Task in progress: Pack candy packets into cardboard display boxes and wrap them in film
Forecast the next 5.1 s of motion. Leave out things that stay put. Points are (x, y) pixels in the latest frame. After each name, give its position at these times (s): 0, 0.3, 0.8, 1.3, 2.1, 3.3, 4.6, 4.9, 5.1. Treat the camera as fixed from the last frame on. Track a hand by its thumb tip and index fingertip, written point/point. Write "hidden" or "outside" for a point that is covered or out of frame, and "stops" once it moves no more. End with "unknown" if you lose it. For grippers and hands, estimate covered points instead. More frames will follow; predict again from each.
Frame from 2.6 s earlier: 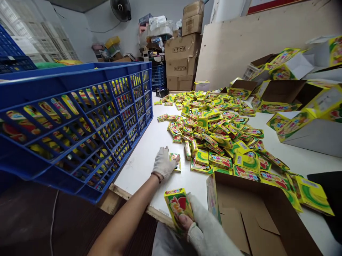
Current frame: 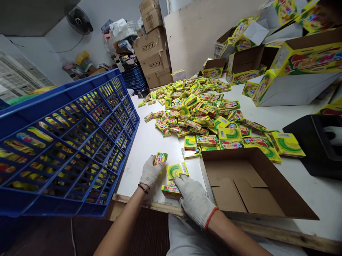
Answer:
stack of yellow candy packets: (174, 181) (176, 197) (175, 195) (176, 191) (172, 191) (232, 204) (235, 205) (237, 206) (239, 206)
small stack of yellow candy packets: hidden hidden hidden hidden hidden hidden (270, 203) (270, 209) (270, 215)
left hand: (166, 162)/(163, 161) (171, 186)/(172, 173) (174, 177)/(177, 170) (191, 158)/(184, 150) (157, 163)/(168, 165) (248, 228)/(248, 214) (241, 213)/(243, 211) (241, 213)/(243, 211) (243, 213)/(242, 212)
right hand: (185, 196)/(175, 185) (190, 207)/(176, 191) (192, 202)/(176, 187) (185, 200)/(177, 175) (178, 202)/(173, 176) (228, 193)/(221, 195) (219, 155)/(227, 162) unknown

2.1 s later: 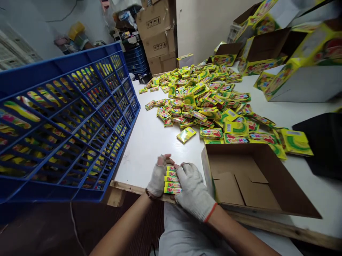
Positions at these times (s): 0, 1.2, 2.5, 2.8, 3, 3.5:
stack of yellow candy packets: (172, 181) (234, 199) (237, 199) (238, 200) (240, 201) (236, 197)
small stack of yellow candy packets: hidden hidden (271, 199) (270, 205) (270, 210) (278, 206)
left hand: (159, 153)/(169, 155) (253, 224)/(254, 211) (244, 208)/(246, 206) (243, 208)/(246, 207) (247, 208)/(245, 207) (221, 143)/(219, 148)
right hand: (177, 192)/(174, 167) (232, 188)/(223, 189) (223, 149)/(230, 156) unknown

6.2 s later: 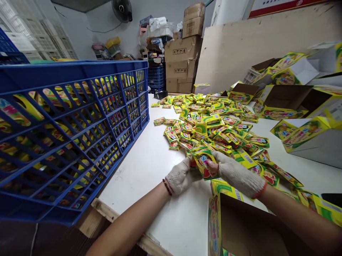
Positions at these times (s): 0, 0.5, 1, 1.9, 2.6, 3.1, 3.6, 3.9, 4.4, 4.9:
stack of yellow candy packets: (204, 163) (193, 177) (192, 167) (187, 162) (175, 171) (185, 170) (215, 207) (243, 243) (239, 240) (244, 247)

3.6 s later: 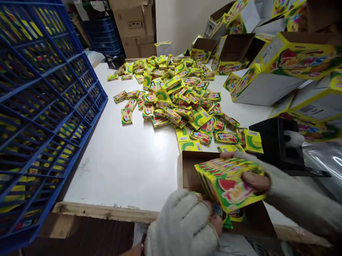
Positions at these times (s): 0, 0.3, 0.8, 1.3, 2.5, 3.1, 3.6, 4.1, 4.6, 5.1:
stack of yellow candy packets: (178, 164) (199, 181) (196, 180) (200, 183) stops
small stack of yellow candy packets: hidden hidden hidden (186, 147) (236, 190) (227, 197) (220, 189) (227, 185) stops
stack of yellow candy packets: hidden hidden hidden hidden hidden hidden hidden hidden (200, 118) (196, 128)
left hand: (221, 240)/(216, 222) (214, 221)/(218, 224) (235, 227)/(209, 183) (227, 225)/(209, 187) (223, 223)/(213, 191) (224, 223)/(211, 190) (225, 226)/(212, 191) (182, 135)/(182, 136) (175, 128)/(175, 129) (175, 129)/(176, 130)

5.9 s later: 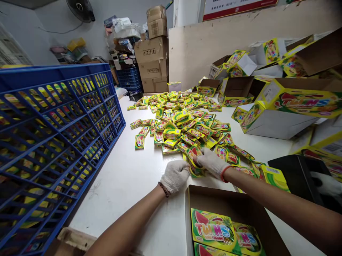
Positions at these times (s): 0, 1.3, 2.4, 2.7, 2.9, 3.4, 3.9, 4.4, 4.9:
stack of yellow candy packets: hidden (176, 167) (179, 172) (171, 157) (163, 163) (158, 168) (162, 166) (159, 161) (163, 165)
left hand: (187, 165)/(190, 165) (171, 163)/(177, 156) (160, 142)/(156, 141) unknown

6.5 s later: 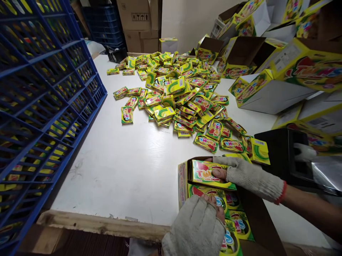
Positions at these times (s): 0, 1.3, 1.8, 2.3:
stack of yellow candy packets: hidden (199, 171) (211, 174) (211, 174)
left hand: (220, 223)/(221, 213) (216, 220)/(221, 211) (216, 206)/(207, 171) (214, 201)/(208, 173)

